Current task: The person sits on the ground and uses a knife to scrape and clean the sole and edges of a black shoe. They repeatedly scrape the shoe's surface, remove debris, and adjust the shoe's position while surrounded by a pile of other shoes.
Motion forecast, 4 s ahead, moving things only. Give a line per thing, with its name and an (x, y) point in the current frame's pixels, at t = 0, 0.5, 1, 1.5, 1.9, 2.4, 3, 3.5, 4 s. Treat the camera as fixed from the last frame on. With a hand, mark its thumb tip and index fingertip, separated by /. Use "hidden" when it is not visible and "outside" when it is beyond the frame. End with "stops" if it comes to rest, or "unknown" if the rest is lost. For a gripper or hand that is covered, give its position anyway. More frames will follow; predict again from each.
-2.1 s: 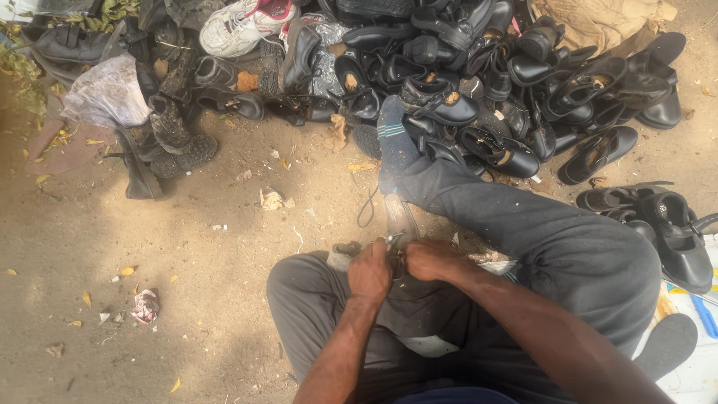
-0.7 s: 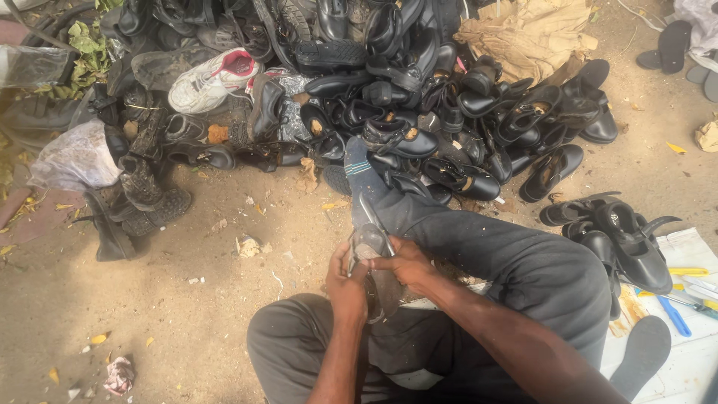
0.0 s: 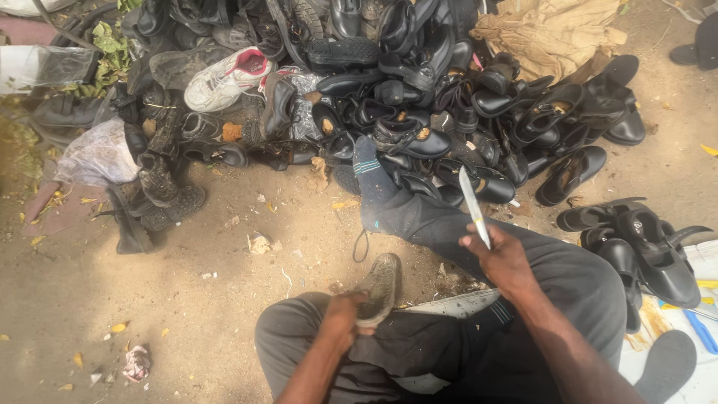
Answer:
knife with a yellow-banded handle: (475, 210) (432, 227) (428, 225) (432, 236) (433, 236) (383, 258) (368, 252) (371, 249) (367, 266)
black strap shoe: (331, 131) (331, 131) (308, 134) (330, 239) (343, 255) (334, 257) (333, 248) (342, 240) (342, 242)
left hand: (361, 294)/(365, 292) (317, 161)/(311, 152) (332, 167)/(317, 159) (345, 252)/(325, 249) (350, 258)/(347, 251) (352, 247)/(352, 240) stops
right hand: (464, 239)/(468, 229) (436, 253)/(441, 243) (432, 247)/(437, 235) (435, 258)/(442, 241) (434, 263)/(439, 245) (394, 270)/(400, 271) (379, 261)/(385, 262) (377, 263)/(380, 272) (373, 273)/(369, 274)

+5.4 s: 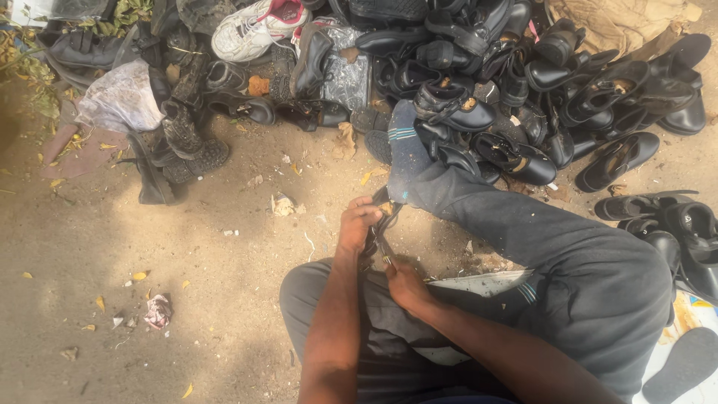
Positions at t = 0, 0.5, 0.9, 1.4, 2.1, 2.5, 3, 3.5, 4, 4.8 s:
knife with a yellow-banded handle: (387, 254) (393, 263) (409, 254) (408, 250) (413, 255) (414, 258) (415, 267) (415, 265) (419, 267) (424, 239)
black strap shoe: (377, 222) (377, 229) (384, 226) (382, 226) (393, 226) (397, 230) (397, 228) (403, 228) (403, 226) (375, 227)
left hand: (379, 214)/(380, 211) (373, 239)/(366, 227) (396, 246)/(392, 246) (392, 229)/(387, 234) (398, 225)/(398, 228) (396, 228)/(399, 228) (394, 231)/(394, 229) (397, 225)/(398, 227) (409, 245)/(411, 244) (407, 215)/(403, 223)
right hand: (385, 266)/(385, 263) (400, 275)/(400, 272) (411, 261)/(410, 261) (411, 259)/(414, 265) (415, 269)/(416, 270) (417, 269)/(421, 268) (415, 279)/(419, 273) (413, 273)/(418, 271) (422, 273)/(424, 272) (430, 255)/(433, 254)

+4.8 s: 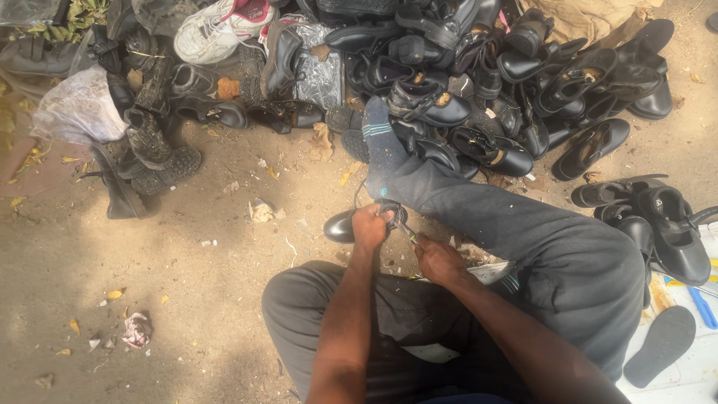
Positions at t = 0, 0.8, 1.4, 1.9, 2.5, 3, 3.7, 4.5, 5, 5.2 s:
knife with a yellow-banded handle: (408, 233) (397, 223) (391, 225) (386, 233) (391, 251) (389, 233) (389, 257) (409, 269) (391, 277) (413, 249)
black strap shoe: (359, 224) (353, 233) (353, 231) (357, 221) (361, 218) (360, 217) (364, 221) (383, 224) (360, 230) (353, 226)
left hand: (390, 210)/(386, 218) (372, 209)/(371, 200) (361, 209)/(360, 200) (351, 204)/(352, 200) (361, 238)/(359, 234) (375, 230)/(372, 230) (371, 226)/(370, 227) (377, 222)/(379, 219) (366, 225)/(359, 223) (356, 239)/(347, 237)
right hand: (415, 249)/(418, 248) (407, 235)/(408, 232) (402, 241)/(403, 240) (397, 253)/(400, 250) (401, 266)/(404, 262) (394, 239)/(396, 237) (396, 268)/(398, 268) (406, 287)/(409, 286) (393, 295)/(395, 295) (413, 274)/(416, 261)

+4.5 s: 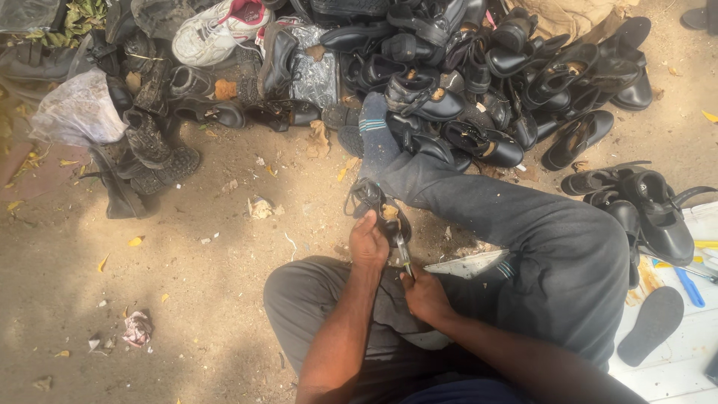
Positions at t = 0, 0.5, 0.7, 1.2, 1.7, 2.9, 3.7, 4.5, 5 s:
knife with a yellow-banded handle: (404, 255) (387, 263) (407, 235) (357, 217) (371, 233) (390, 240) (368, 204) (382, 222) (390, 250)
black strap shoe: (377, 212) (355, 219) (348, 218) (348, 221) (355, 224) (368, 240) (357, 260) (305, 269) (402, 285)
left hand: (371, 210)/(373, 207) (360, 214)/(354, 212) (351, 230)/(343, 229) (358, 225)/(349, 219) (355, 228)/(348, 232) (361, 249)/(366, 245) (351, 262)/(355, 253) (310, 283)/(317, 279) (407, 304)/(403, 283)
right hand: (402, 271)/(405, 272) (390, 280)/(392, 281) (408, 258)/(411, 246) (366, 230)/(372, 227) (378, 245)/(383, 244) (408, 247)/(411, 250) (381, 221)/(383, 211) (395, 230)/(390, 218) (399, 295)/(390, 259)

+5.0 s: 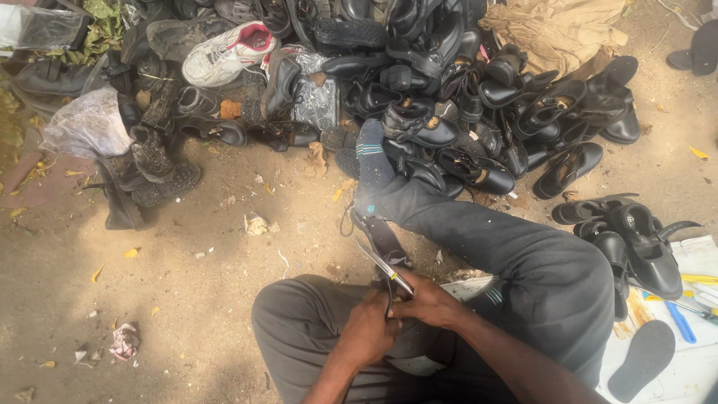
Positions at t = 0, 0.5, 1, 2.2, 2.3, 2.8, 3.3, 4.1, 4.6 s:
knife with a yellow-banded handle: (385, 267) (428, 239) hidden hidden (688, 130) (434, 140) (513, 105) (401, 199) (383, 240)
black strap shoe: (395, 303) (431, 276) hidden hidden hidden hidden hidden hidden hidden
black shoe sole: (380, 236) (380, 236) (387, 237) (383, 241) (385, 243) (193, 203) hidden hidden hidden
black strap shoe: (423, 174) (423, 174) (423, 174) (423, 174) (423, 174) (424, 159) (456, 137) (364, 231) (352, 224)
left hand: (399, 322)/(395, 301) (403, 300)/(416, 283) (403, 255)/(369, 219) (381, 240)/(372, 247) (376, 242)/(371, 247) (170, 202)/(185, 206) (343, 234)/(337, 222) (363, 237)/(352, 233) (364, 228)/(357, 230)
right hand: (391, 313)/(384, 276) (428, 273)/(427, 272) (636, 127)/(631, 122) (678, 116)/(680, 100) (621, 145)/(622, 133) (428, 174)/(449, 160) (487, 155)/(506, 158) (410, 228)/(415, 232) (391, 254)/(396, 251)

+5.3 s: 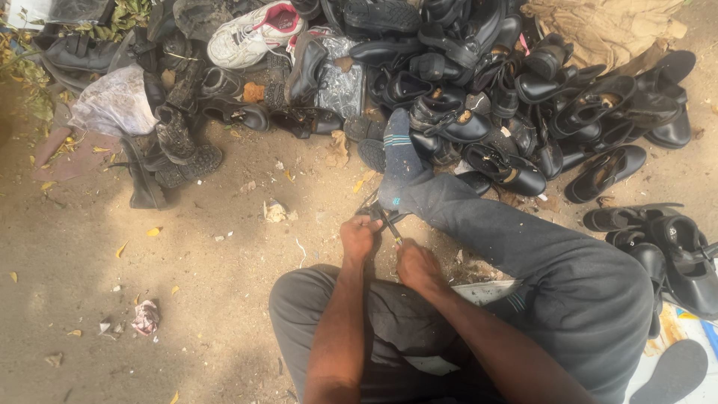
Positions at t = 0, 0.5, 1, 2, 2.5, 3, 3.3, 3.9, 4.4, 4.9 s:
knife with a yellow-banded handle: (394, 232) (390, 239) (381, 239) (418, 253) (411, 257) (420, 258) (417, 265) (416, 266) (440, 255) (425, 241)
black strap shoe: (372, 218) (376, 216) (376, 218) (395, 222) (396, 216) (407, 224) (410, 226) (414, 233) (384, 240) (373, 229)
left hand: (379, 219)/(378, 219) (378, 217)/(376, 218) (373, 214)/(373, 213) (404, 231)/(400, 227) (400, 228)/(401, 225) (406, 227)/(409, 222) (405, 227)/(411, 221) (412, 243)/(412, 242) (423, 253)/(419, 247) (408, 223)/(406, 217)
right hand: (398, 245)/(405, 249) (396, 253)/(387, 258) (380, 248)/(377, 251) (422, 266)/(427, 269) (415, 275)/(418, 282) (419, 263)/(419, 266) (417, 278)/(416, 283) (417, 275)/(413, 286) (447, 262)/(453, 269) (434, 249)/(443, 263)

